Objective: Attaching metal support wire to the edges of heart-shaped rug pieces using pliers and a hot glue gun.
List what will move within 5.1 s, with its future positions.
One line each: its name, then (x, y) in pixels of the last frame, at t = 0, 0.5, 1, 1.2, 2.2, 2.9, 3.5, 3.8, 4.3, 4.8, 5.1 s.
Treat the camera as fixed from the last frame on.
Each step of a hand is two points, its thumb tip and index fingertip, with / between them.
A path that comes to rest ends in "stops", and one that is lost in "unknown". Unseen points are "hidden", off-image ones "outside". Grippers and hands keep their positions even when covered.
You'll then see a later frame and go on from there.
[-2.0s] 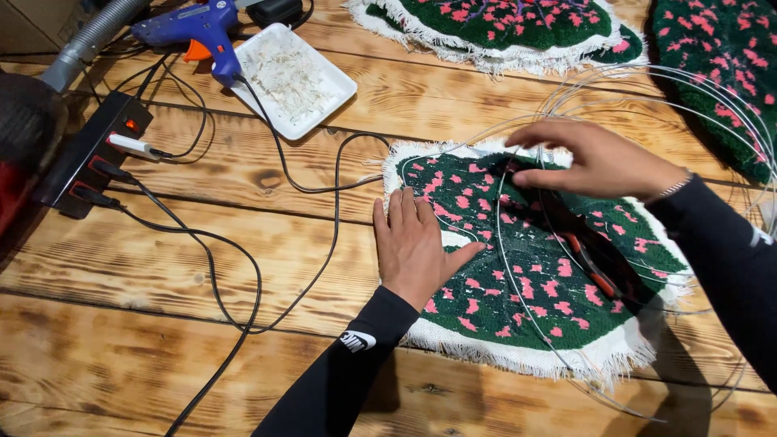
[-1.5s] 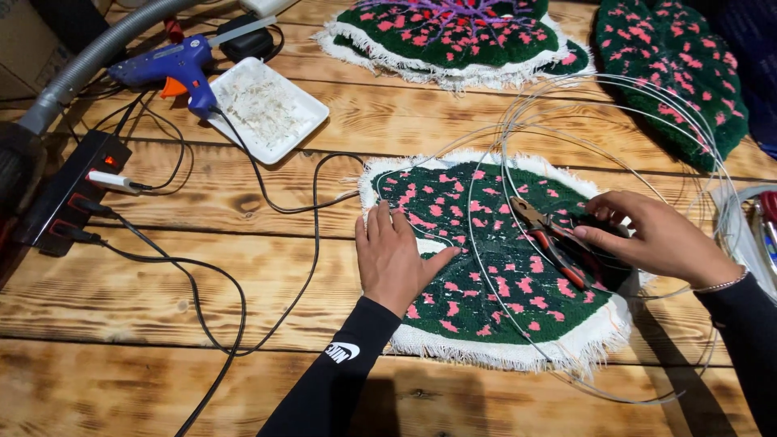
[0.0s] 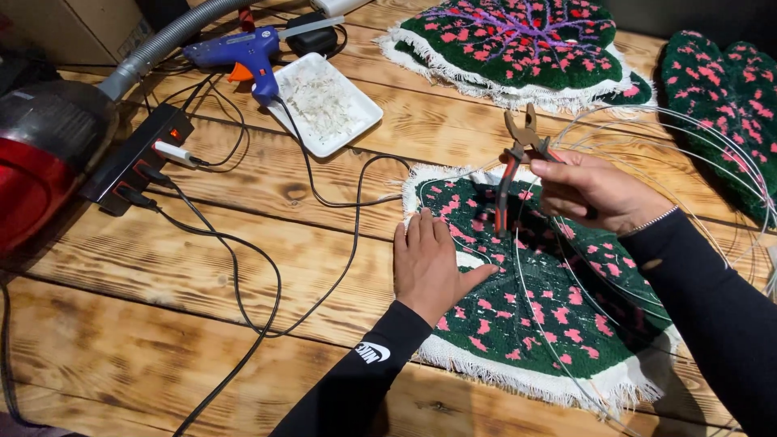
red and black handled pliers: (524, 151) (511, 143) (478, 136) (467, 154) (459, 140) (467, 147) (465, 146) (452, 137) (444, 134) (443, 131) (429, 128)
coil of silver metal wire: (643, 237) (643, 237) (643, 237) (643, 237) (643, 237) (643, 237) (599, 213) (593, 209) (591, 206) (593, 209) (586, 210)
right hand: (537, 171)/(529, 173) (512, 137)/(488, 138) (473, 149)/(479, 137) (474, 161)/(466, 136) (462, 160)/(449, 135) (474, 165)/(441, 138) (466, 158)/(452, 148) (458, 144)/(438, 137) (452, 135)/(425, 135) (443, 136)/(424, 136) (428, 138)/(421, 132)

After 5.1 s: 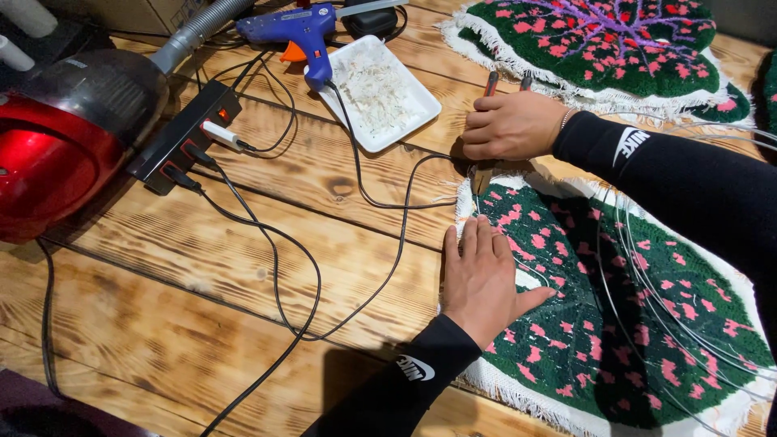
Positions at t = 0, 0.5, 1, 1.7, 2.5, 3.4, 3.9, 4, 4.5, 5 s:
red and black handled pliers: (493, 141) (480, 142) (480, 143) (529, 202) (509, 224) (527, 183) (570, 144) (625, 157) (678, 276) (670, 283)
green and pink rug piece with white fringe: (595, 303) (595, 303) (595, 303) (595, 303) (595, 303) (595, 303) (595, 303) (595, 303) (594, 348) (579, 368)
coil of silver metal wire: (687, 265) (680, 263) (685, 265) (715, 273) (715, 273) (716, 277) (720, 273) (727, 278) (734, 323) (751, 377)
left hand: (551, 292)/(489, 231) (549, 293)/(489, 233) (552, 292)/(491, 231) (556, 294)/(494, 237) (548, 293)/(498, 265) (557, 295)/(494, 231) (559, 297)/(495, 233) (558, 298)/(494, 235) (537, 313)/(494, 239) (517, 314)/(496, 238)
right hand: (487, 150)/(481, 143) (481, 152)/(468, 146) (477, 157)/(466, 150) (520, 216)/(552, 223) (496, 247)/(529, 246) (551, 211)/(556, 179) (577, 173)/(594, 155) (617, 192)/(651, 182) (676, 298)/(686, 292) (674, 299)/(686, 294)

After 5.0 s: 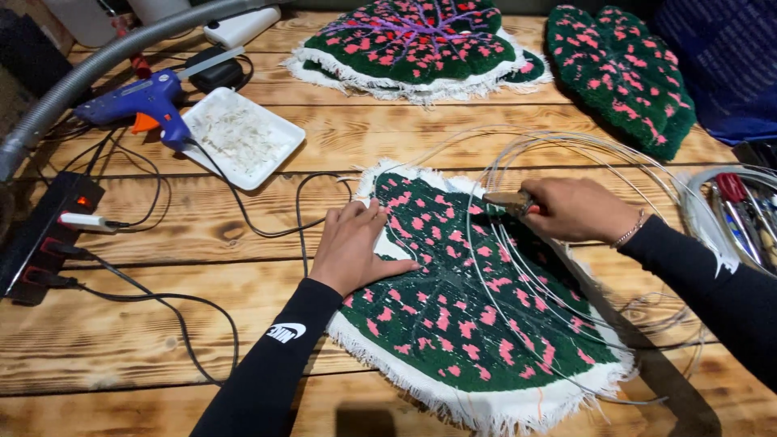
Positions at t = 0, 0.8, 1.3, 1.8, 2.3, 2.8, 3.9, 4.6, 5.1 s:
red and black handled pliers: (523, 204) (407, 154) (387, 147) (382, 145) (387, 146) (392, 148) (376, 143) (402, 147) (408, 153)
green and pink rug piece with white fringe: (474, 296) (456, 261) stops
coil of silver metal wire: (589, 252) (551, 223) (545, 215) (541, 213) (540, 211) (543, 215) (528, 212) (540, 214) (537, 213)
right hand: (529, 215)/(537, 208) (416, 154)/(409, 144) (408, 140)/(391, 136) (394, 139)/(384, 137) (397, 135)/(391, 130) (411, 146)/(407, 133) (372, 140)/(371, 141) (414, 149)/(404, 135) (414, 157)/(401, 147)

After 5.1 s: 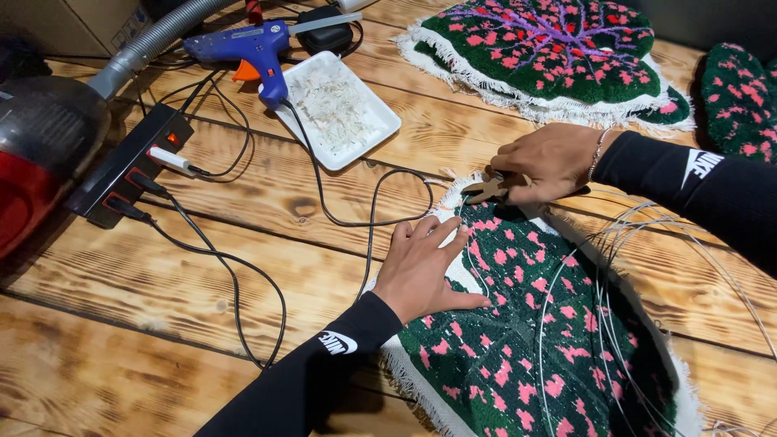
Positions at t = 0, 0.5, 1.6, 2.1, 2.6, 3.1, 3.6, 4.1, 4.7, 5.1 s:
red and black handled pliers: (505, 183) (486, 171) (468, 163) (467, 162) (487, 157) (501, 166) (512, 168) (519, 187) (541, 181) (547, 186)
coil of silver metal wire: (656, 306) (656, 309) (642, 312) (644, 310) (652, 310) (658, 317) (660, 324) (654, 323) stops
right hand: (512, 192)/(498, 174) (510, 166)/(484, 157) (465, 168)/(458, 161) (465, 166)/(453, 163) (490, 148)/(471, 146) (505, 161)/(494, 148) (512, 175)/(514, 157) (522, 193)/(529, 182) (541, 194)/(550, 165) (552, 202)/(557, 176)

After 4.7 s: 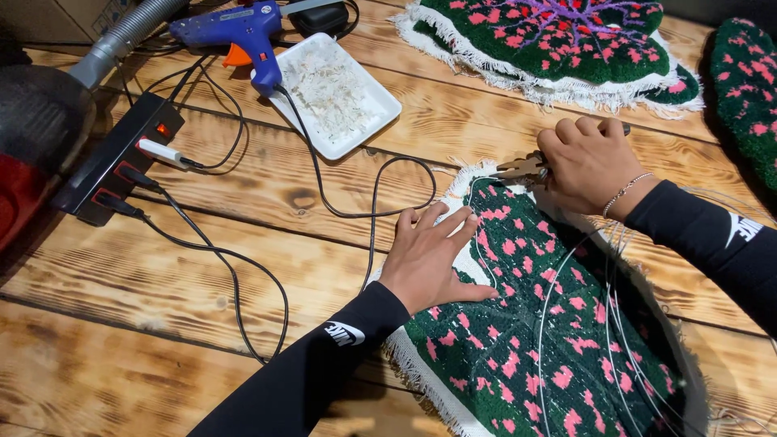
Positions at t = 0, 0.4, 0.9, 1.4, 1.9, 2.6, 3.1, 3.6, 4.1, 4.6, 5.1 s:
red and black handled pliers: (544, 164) (550, 169) (553, 169) (562, 172) (553, 184) (541, 200) (549, 195) (548, 197) stops
coil of silver metal wire: (656, 306) (656, 306) (668, 320) (680, 326) (692, 336) (664, 383) (668, 380) (670, 383) (669, 390) stops
left hand: (492, 300)/(472, 218) (494, 302)/(471, 222) (492, 304)/(473, 224) (489, 306)/(470, 224) (490, 306)/(470, 222) (493, 309)/(469, 222) (498, 309)/(476, 225) (494, 306)/(473, 225) (486, 266)/(476, 230) (493, 266)/(476, 215) (505, 312)/(510, 203)
right hand: (544, 177)/(554, 147) (555, 185)/(561, 159) (546, 185)/(550, 187) (547, 194)/(581, 195) (533, 200)/(573, 200) (522, 215)/(540, 227) (523, 212)/(540, 222) (520, 212)/(552, 225) (521, 214)/(548, 223) stops

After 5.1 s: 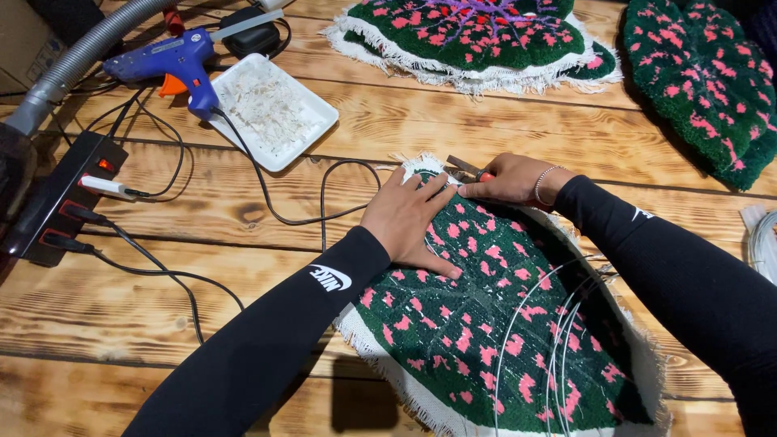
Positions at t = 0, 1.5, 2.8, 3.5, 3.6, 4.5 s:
red and black handled pliers: (483, 177) (508, 203) (498, 179) (500, 178) (501, 176) (504, 194)
coil of silver metal wire: (607, 335) (624, 339) (635, 322) (633, 305) (632, 305) (627, 332)
right hand: (461, 194)/(488, 197) (513, 205)/(517, 197) (512, 194)/(512, 171) (519, 186)/(497, 168) (515, 187)/(487, 168) (516, 211)/(530, 201)

